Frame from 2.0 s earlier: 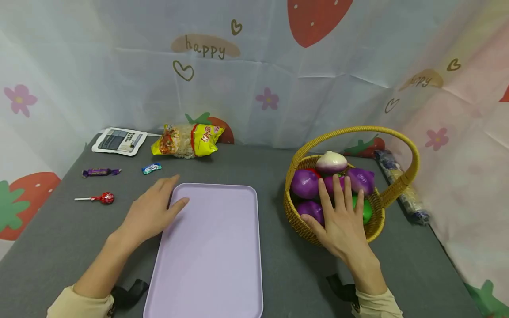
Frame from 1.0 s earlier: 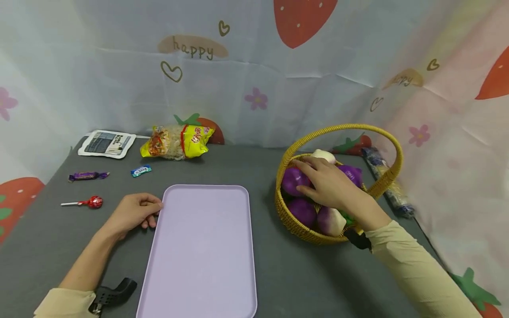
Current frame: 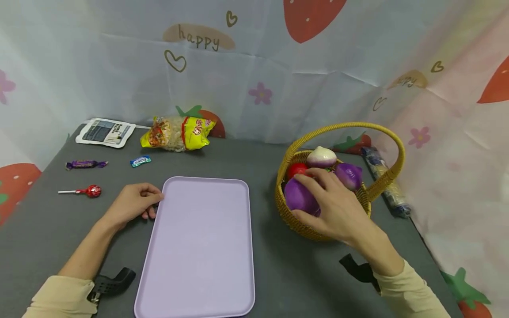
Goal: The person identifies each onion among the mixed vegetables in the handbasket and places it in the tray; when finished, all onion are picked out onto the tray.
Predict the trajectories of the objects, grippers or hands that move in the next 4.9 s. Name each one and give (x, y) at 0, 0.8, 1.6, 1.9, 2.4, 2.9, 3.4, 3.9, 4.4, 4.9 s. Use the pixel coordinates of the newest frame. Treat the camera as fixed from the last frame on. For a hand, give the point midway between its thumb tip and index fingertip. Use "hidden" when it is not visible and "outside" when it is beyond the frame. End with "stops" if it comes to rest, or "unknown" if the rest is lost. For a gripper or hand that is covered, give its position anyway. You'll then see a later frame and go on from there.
large purple onion: (301, 195) (234, 239) (159, 293) (158, 294) (154, 297) (159, 294) stops
right hand: (287, 193) (228, 238) (161, 289) (160, 292) (155, 297) (212, 248) (331, 173) (312, 149) (305, 153) (310, 157)

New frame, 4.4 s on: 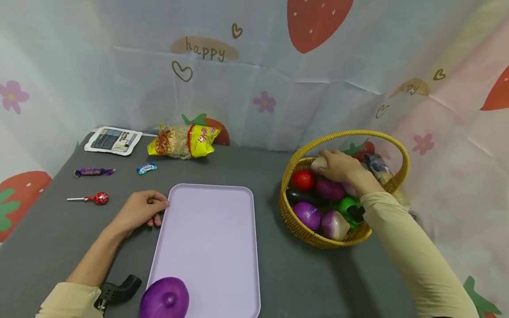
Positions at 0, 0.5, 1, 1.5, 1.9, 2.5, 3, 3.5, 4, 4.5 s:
white onion with purple base: (320, 164) (325, 169) (293, 217) (229, 284) (212, 297) (207, 297) stops
right hand: (309, 159) (314, 163) (287, 217) (230, 282) (218, 292) (211, 293) (210, 294) (211, 295) (210, 297) (212, 292)

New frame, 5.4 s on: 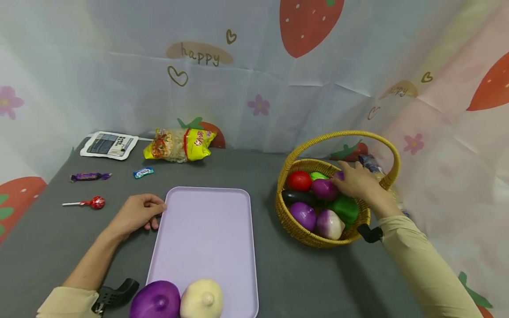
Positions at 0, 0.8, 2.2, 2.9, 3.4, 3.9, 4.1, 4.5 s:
dark purple onion: (341, 178) (311, 208) (241, 299) stops
right hand: (327, 168) (305, 205) (233, 302) (234, 295) (307, 205) (322, 213) (321, 211) (322, 207)

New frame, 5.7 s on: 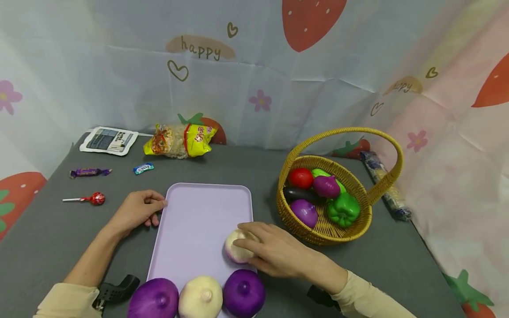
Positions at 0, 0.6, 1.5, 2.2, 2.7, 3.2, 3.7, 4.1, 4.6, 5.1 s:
magenta onion: (326, 186) (326, 186) (323, 186) (317, 189) (249, 212) (203, 245) (204, 255) stops
right hand: (240, 247) (239, 248) (309, 169) (305, 184) (243, 211) (205, 241) (206, 247) (207, 246) (260, 201) (295, 202)

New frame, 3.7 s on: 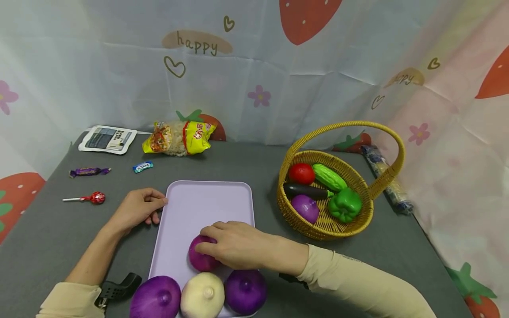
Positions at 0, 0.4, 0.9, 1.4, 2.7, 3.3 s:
violet onion: (305, 208) (305, 208) (304, 209) (303, 209) (304, 191) (231, 206)
right hand: (207, 244) (207, 243) (260, 198) (295, 198) (295, 185) (230, 201)

